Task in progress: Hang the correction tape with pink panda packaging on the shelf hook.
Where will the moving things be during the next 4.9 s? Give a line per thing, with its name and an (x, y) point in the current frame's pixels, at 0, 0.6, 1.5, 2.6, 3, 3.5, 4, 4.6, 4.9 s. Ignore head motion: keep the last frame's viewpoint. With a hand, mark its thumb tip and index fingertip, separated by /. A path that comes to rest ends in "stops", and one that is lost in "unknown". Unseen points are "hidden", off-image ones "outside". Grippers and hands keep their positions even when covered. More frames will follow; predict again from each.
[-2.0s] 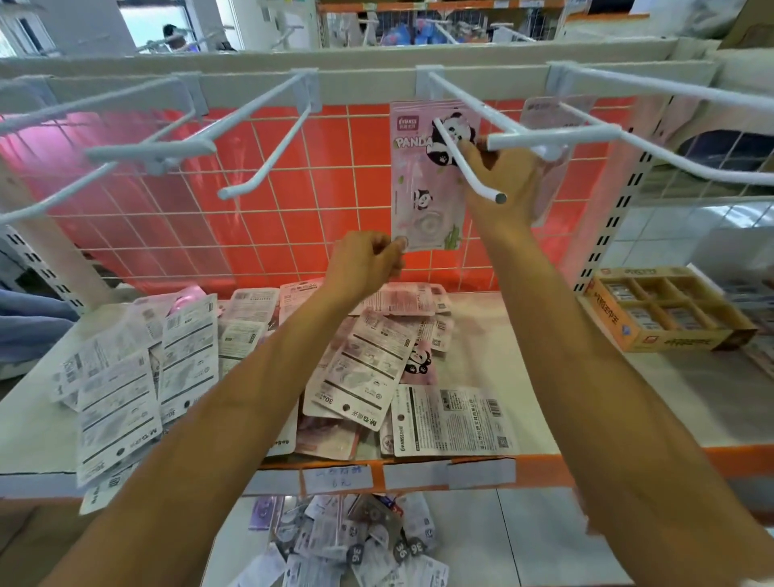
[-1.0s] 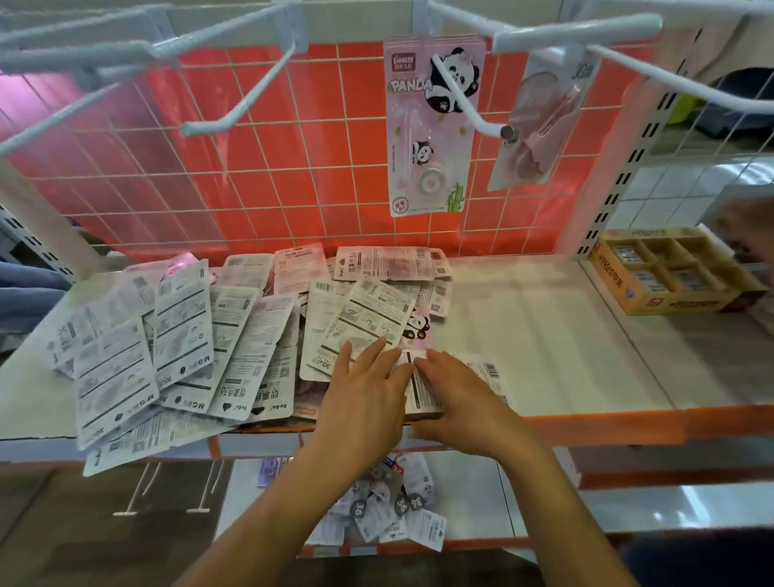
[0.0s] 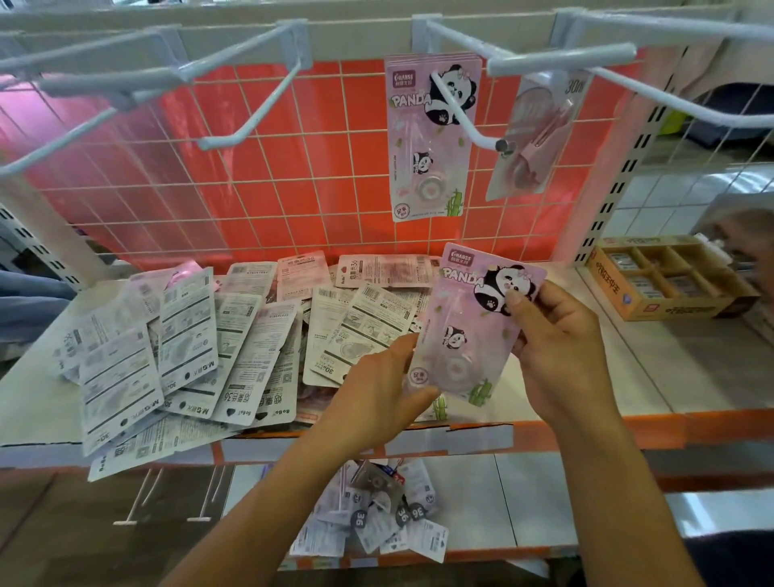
pink panda correction tape pack: (472, 323) (473, 282) (478, 231) (432, 142) stops
pale pink 30m correction tape pack: (365, 333) (365, 333) (365, 333) (365, 333) (365, 333) (360, 341) (354, 318) (425, 276) (444, 255)
left hand: (441, 382)/(436, 345) (436, 353)/(450, 334) (430, 324)/(444, 298) (408, 208)/(407, 218) (388, 251)/(374, 233) (318, 330)/(357, 307) (319, 314)/(356, 310) (385, 313)/(399, 283) (402, 298)/(406, 284)
right hand: (506, 290)/(494, 270) (508, 231)/(490, 229) (521, 164)/(511, 154) (456, 90)/(461, 117) (448, 194)/(464, 186) (391, 373)/(375, 335) (412, 319)/(392, 303) (482, 260)/(463, 256) (504, 252)/(482, 242)

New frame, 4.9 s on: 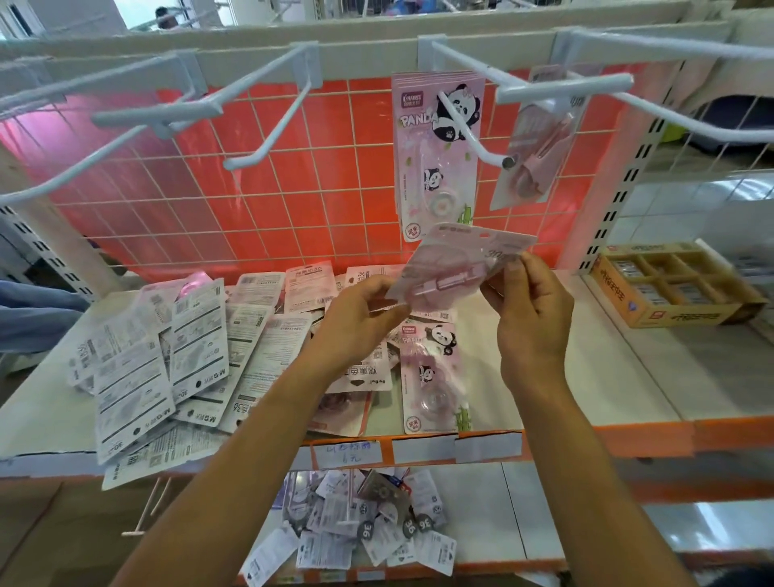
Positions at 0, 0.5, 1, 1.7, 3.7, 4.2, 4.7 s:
pink panda correction tape pack: (433, 376) (433, 376) (433, 376) (433, 376) (433, 376) (433, 376) (457, 383)
pale pink 30m correction tape pack: (457, 266) (493, 271) (595, 270) outside (598, 132) (560, 127) (560, 127)
left hand: (410, 306)/(413, 293) (451, 332)/(455, 309) (503, 344)/(525, 316) (593, 346)/(628, 309) (518, 244)/(526, 251) (481, 305)/(478, 293) (439, 365)/(430, 348)
right hand: (509, 260)/(487, 251) (549, 241)/(525, 243) (646, 227)/(617, 235) outside (587, 137)/(588, 143) (490, 279)/(495, 278) (449, 333)/(463, 324)

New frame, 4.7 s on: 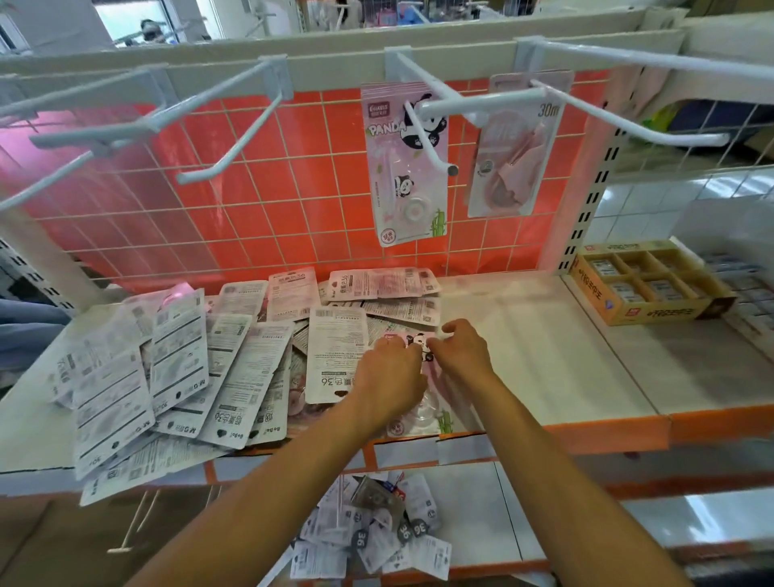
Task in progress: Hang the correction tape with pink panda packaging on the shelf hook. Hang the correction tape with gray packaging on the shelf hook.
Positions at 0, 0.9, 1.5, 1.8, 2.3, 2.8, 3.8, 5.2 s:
pink panda correction tape pack: (421, 385) (433, 322) (443, 273) (444, 265) (438, 239) (419, 213) (402, 165) (402, 165)
gray correction tape pack: (336, 353) (336, 353) (336, 353) (336, 353) (336, 353) (336, 353) (340, 355) (390, 301)
left hand: (421, 368)/(412, 351) (441, 361)/(427, 329) (434, 344)/(442, 329) (426, 340)/(441, 329) (424, 320)/(434, 305) (406, 283)/(412, 284) (338, 330)/(335, 292) (365, 373)/(375, 350)
right hand: (430, 336)/(445, 326) (468, 288)/(461, 299) (509, 216)/(484, 221) (523, 210)/(490, 205) (513, 178)/(483, 178) (469, 150)/(453, 158) (422, 272)/(423, 262) (428, 256)/(416, 249)

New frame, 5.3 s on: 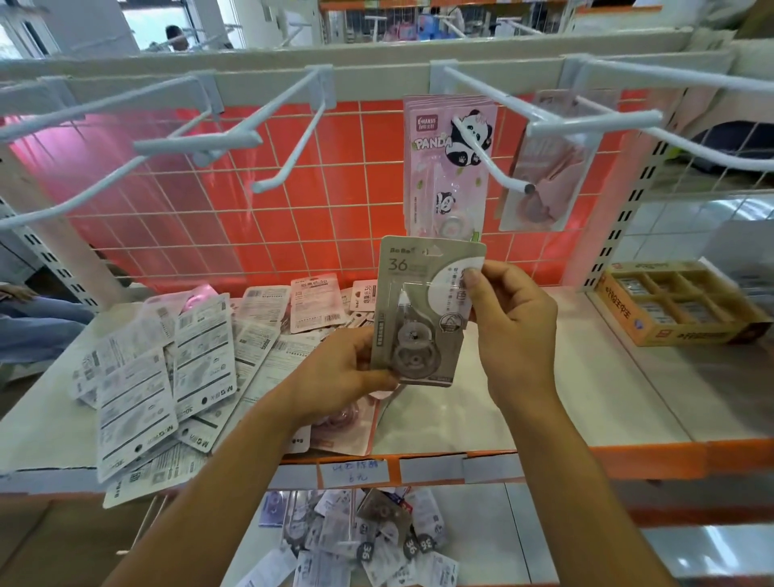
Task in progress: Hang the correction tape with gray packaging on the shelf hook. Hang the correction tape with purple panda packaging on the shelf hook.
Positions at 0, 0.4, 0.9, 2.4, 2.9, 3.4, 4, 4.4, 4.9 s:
gray correction tape pack: (424, 311) (391, 306) (310, 298) (327, 169) (326, 166) (332, 161) stops
purple panda correction tape pack: (421, 350) (421, 350) (421, 350) (421, 350) (421, 350) (393, 336) (389, 331) (397, 323) (377, 310)
left hand: (392, 384)/(406, 363) (374, 375)/(385, 352) (334, 366)/(346, 349) (314, 223)/(323, 221) (317, 249)/(321, 247) (363, 335)/(367, 314) (358, 343)/(362, 331) (384, 331)/(352, 284) (365, 350)/(374, 336)
right hand: (468, 267)/(460, 261) (437, 261)/(430, 258) (375, 250)/(363, 246) unknown

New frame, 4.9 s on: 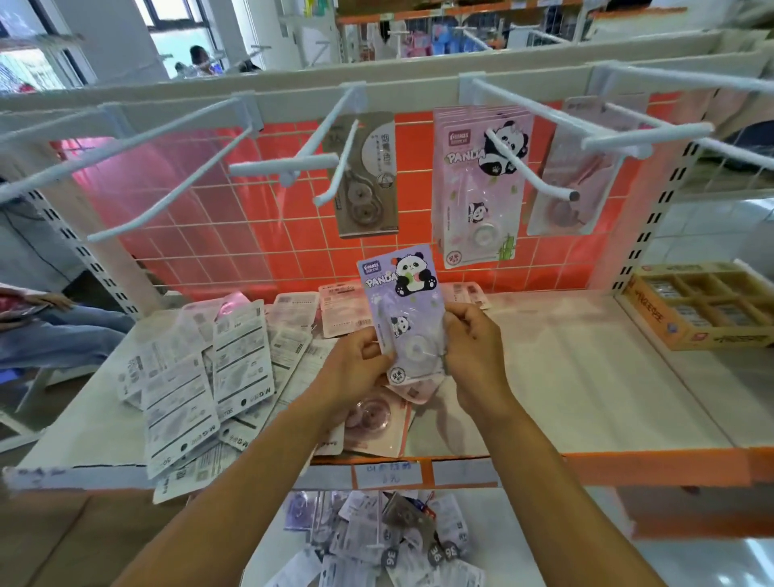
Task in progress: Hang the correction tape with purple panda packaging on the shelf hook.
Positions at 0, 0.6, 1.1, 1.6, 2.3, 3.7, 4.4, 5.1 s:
purple panda correction tape pack: (405, 315) (370, 311) (337, 317) (268, 299) (204, 285) (262, 180) stops
purple panda correction tape pack: (417, 387) (417, 387) (417, 387) (417, 387) (417, 387) (417, 387) (392, 352) (431, 330)
left hand: (397, 354)/(405, 340) (335, 345)/(348, 337) (294, 350)/(301, 361) (208, 341)/(232, 351) (144, 325)/(184, 323) (299, 286)/(294, 296) (358, 358)/(355, 355) (380, 348)/(375, 319)
right hand: (443, 315)/(429, 310) (381, 278)/(365, 284) (335, 264)/(320, 264) (224, 258)/(201, 255) (164, 239)/(139, 231) (332, 279)/(335, 286) (371, 372)/(387, 370) (448, 329)/(448, 339)

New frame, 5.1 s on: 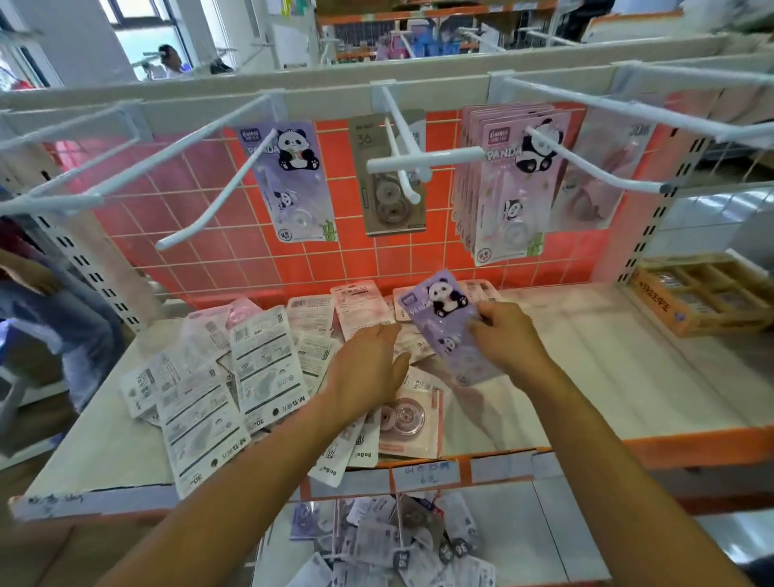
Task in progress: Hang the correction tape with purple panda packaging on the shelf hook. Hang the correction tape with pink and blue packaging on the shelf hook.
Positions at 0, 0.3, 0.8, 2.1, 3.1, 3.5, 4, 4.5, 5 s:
purple panda correction tape pack: (450, 328) (444, 310) (424, 307) (222, 295) (277, 205) (288, 187) stops
pink-backed correction tape pack: (405, 303) (405, 303) (405, 303) (405, 303) (405, 303) (405, 303) (405, 303) (424, 300) (436, 301)
left hand: (410, 348)/(400, 319) (425, 346)/(423, 337) (401, 351)/(406, 335) (240, 349)/(246, 322) (274, 249)/(281, 250) (281, 231)/(286, 244) (325, 294)/(321, 289) (395, 331)/(390, 310) (404, 334)/(393, 323)
right hand: (477, 326)/(480, 335) (460, 309)/(448, 310) (444, 254)/(431, 272) (238, 237)/(218, 237) (293, 147)/(298, 159) (303, 131)/(315, 139) (359, 267)/(361, 270) (440, 313)/(434, 299) (446, 325)/(445, 310)

